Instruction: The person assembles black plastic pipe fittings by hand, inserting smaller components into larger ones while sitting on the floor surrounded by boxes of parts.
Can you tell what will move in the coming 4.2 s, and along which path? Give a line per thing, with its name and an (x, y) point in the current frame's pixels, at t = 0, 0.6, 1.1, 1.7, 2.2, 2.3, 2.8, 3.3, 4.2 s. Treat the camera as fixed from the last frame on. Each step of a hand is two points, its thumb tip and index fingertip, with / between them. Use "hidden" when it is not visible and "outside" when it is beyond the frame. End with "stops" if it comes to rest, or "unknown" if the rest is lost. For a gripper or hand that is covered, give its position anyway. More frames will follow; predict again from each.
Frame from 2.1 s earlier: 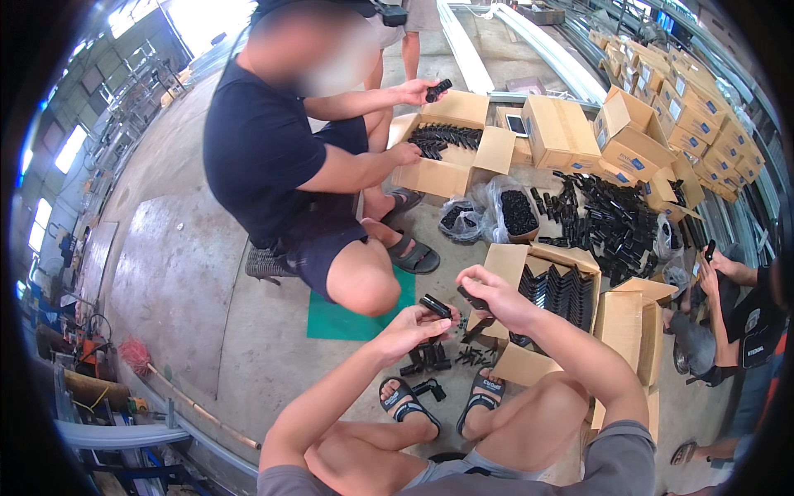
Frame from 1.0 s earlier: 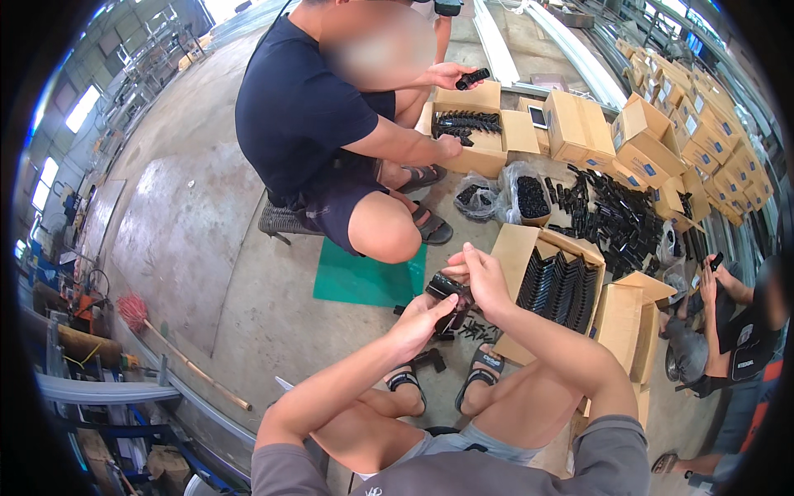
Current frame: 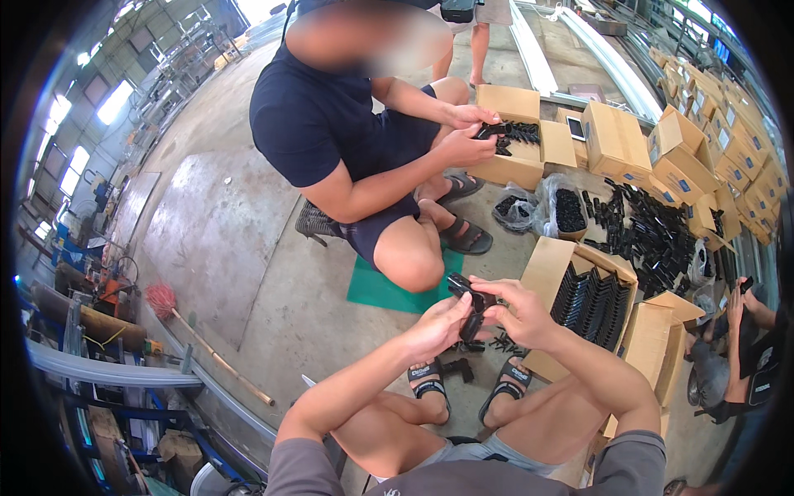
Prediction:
black pipe joint half: (464, 301) (455, 294) (458, 296) (432, 306) (450, 335) (450, 337) (447, 316) (457, 338) (460, 342)
black pipe joint half: (475, 310) (468, 300) (469, 306) (441, 309) (455, 332) (456, 334) (453, 314) (464, 335) (467, 341)
small black bolt: hidden hidden hidden hidden hidden hidden (492, 334) (479, 335) (474, 348)
left hand: (467, 291)/(490, 297) (464, 292)/(475, 294) (466, 295)/(481, 296) (448, 308)/(455, 305) (458, 338)/(462, 346) (459, 343)/(463, 345) (460, 324)/(460, 330) (468, 351)/(478, 335) (468, 359)/(465, 350)
right hand: (490, 311)/(477, 285) (489, 310)/(479, 287) (489, 312)/(480, 292) (522, 280)/(519, 275) (500, 346)/(502, 341) (499, 345)/(500, 343) (499, 330)/(502, 325) (485, 337)/(487, 330) (474, 351)/(472, 345)

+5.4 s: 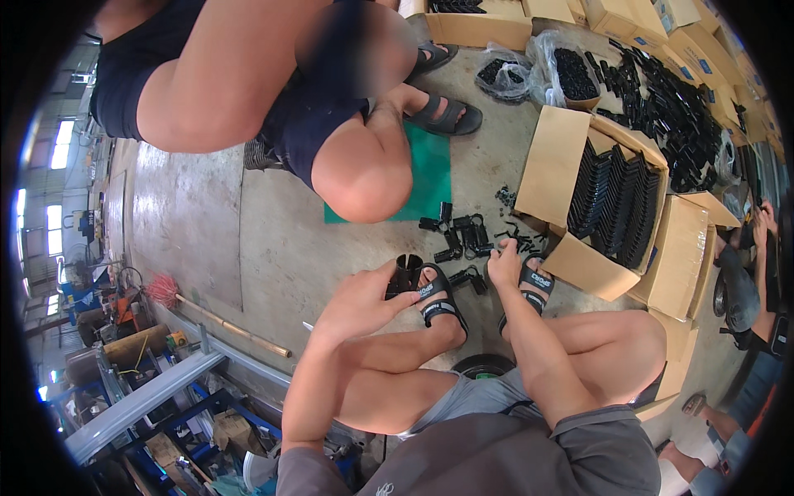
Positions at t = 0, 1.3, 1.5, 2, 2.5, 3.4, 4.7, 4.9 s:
black pipe joint half: (403, 275) (392, 265) (390, 265) (396, 265) (407, 290) (444, 275) stops
black pipe joint half: (412, 273) (403, 261) (401, 261) (408, 261) (416, 286) (452, 272) hidden hidden
assembled black pipe joint: (473, 233) (488, 253) (495, 224) (477, 227) stops
small black bolt: hidden hidden hidden (497, 255) (482, 252) (465, 277) hidden hidden
left hand: (416, 297)/(400, 282) (411, 287)/(391, 273) (412, 287)/(388, 275) (418, 291)/(415, 272) (415, 316)/(436, 284) (460, 296)/(458, 272) (453, 293)/(440, 277) (451, 294)/(441, 276)
right hand: (494, 251)/(502, 243) (503, 263)/(505, 260) (507, 269)/(507, 269) (500, 250)/(497, 251) (486, 253)/(490, 253) (469, 273)/(468, 266) (470, 280)/(464, 266) (469, 280)/(465, 262)

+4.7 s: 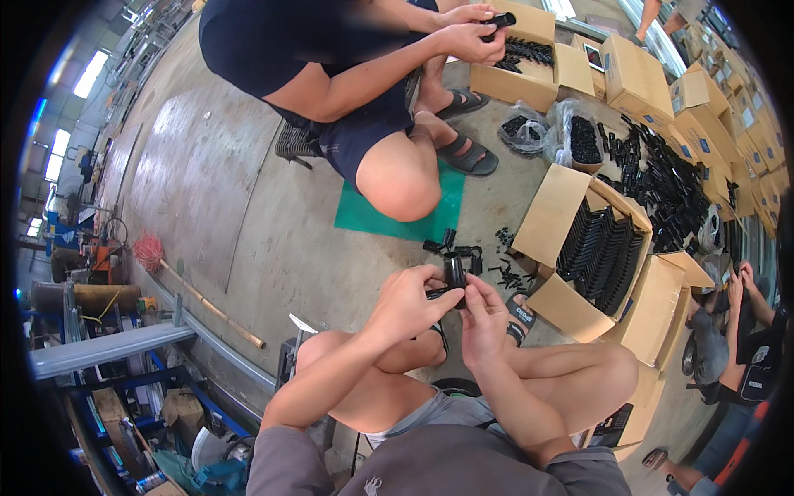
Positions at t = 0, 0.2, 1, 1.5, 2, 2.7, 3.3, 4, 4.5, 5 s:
black pipe joint half: (453, 275) (450, 275) (452, 276) (440, 286) (442, 288) (442, 323) (457, 320) (470, 317) (499, 319) (493, 315)
left hand: (458, 292)/(445, 281) (454, 294)/(446, 280) (460, 285)/(453, 267) (449, 273)/(445, 262) (454, 273)/(447, 262) (454, 298)/(445, 288) (464, 303)/(460, 293) (472, 285)/(464, 290) (483, 251)/(480, 252) (485, 252)/(485, 247)
right hand: (472, 287)/(467, 275) (470, 287)/(468, 273) (466, 287)/(469, 273) (457, 289)/(458, 276) (453, 292)/(460, 278) (458, 313)/(461, 301) (468, 316)/(471, 304) (478, 314)/(478, 304) (508, 316)/(505, 310) (505, 305)/(499, 298)

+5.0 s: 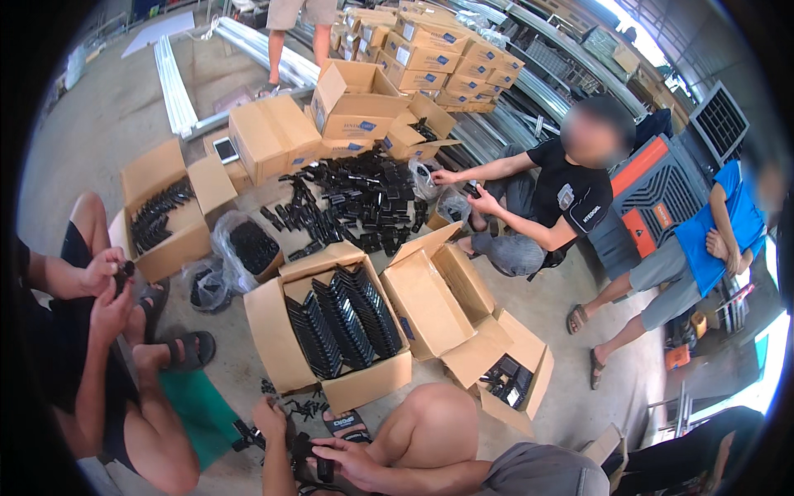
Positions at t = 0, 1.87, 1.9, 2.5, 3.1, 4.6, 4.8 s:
black pipe joint half: (318, 459) (284, 467) (283, 467) (280, 464) (284, 461) (284, 471) (281, 470)
left hand: (274, 406)/(270, 403) (276, 467)/(272, 463) (277, 467)/(272, 464) (280, 467)/(276, 466) (281, 464)/(282, 461) (280, 470)/(281, 469) (277, 471)/(279, 470)
right hand: (315, 447)/(309, 442) (285, 462)/(280, 446) (285, 463)/(280, 446) (285, 460)/(280, 446) (286, 461)/(283, 446) (284, 465)/(279, 452) (280, 463)/(276, 451)

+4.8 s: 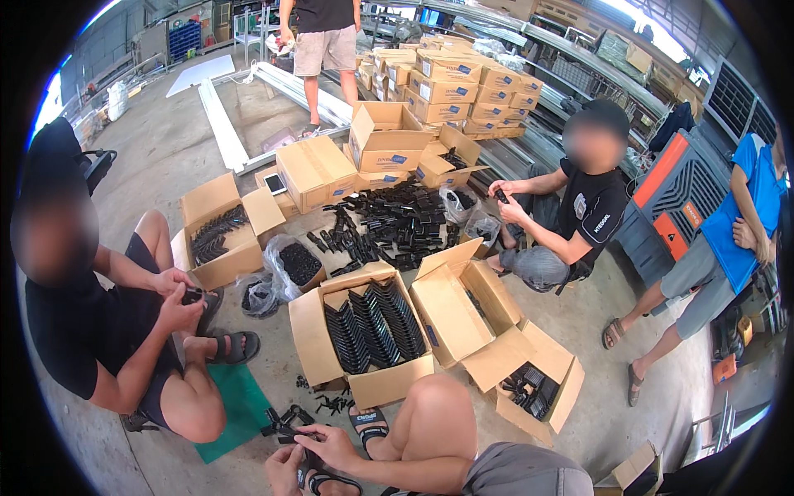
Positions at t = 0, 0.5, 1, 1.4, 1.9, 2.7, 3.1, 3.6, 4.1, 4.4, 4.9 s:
right hand: (299, 439)/(299, 430) (300, 441)/(301, 433) (309, 438)/(308, 429) (315, 429)/(312, 425) (310, 443)/(306, 434) stops

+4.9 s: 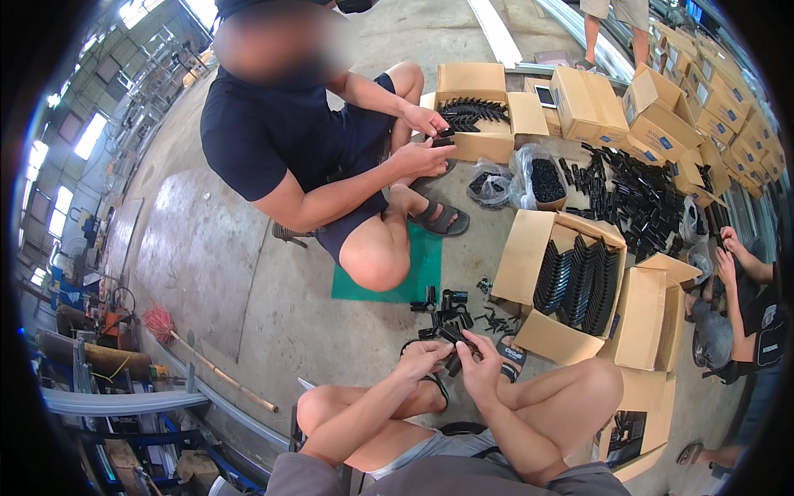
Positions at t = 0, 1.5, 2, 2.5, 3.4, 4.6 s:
black pipe joint half: (457, 346) (456, 347) (450, 348) (453, 345) (449, 336) (453, 327)
left hand: (452, 347)/(453, 348) (455, 349)/(453, 348) (450, 332)/(453, 333) (455, 331)/(458, 330) (461, 344)/(457, 318) (450, 342)/(443, 321)

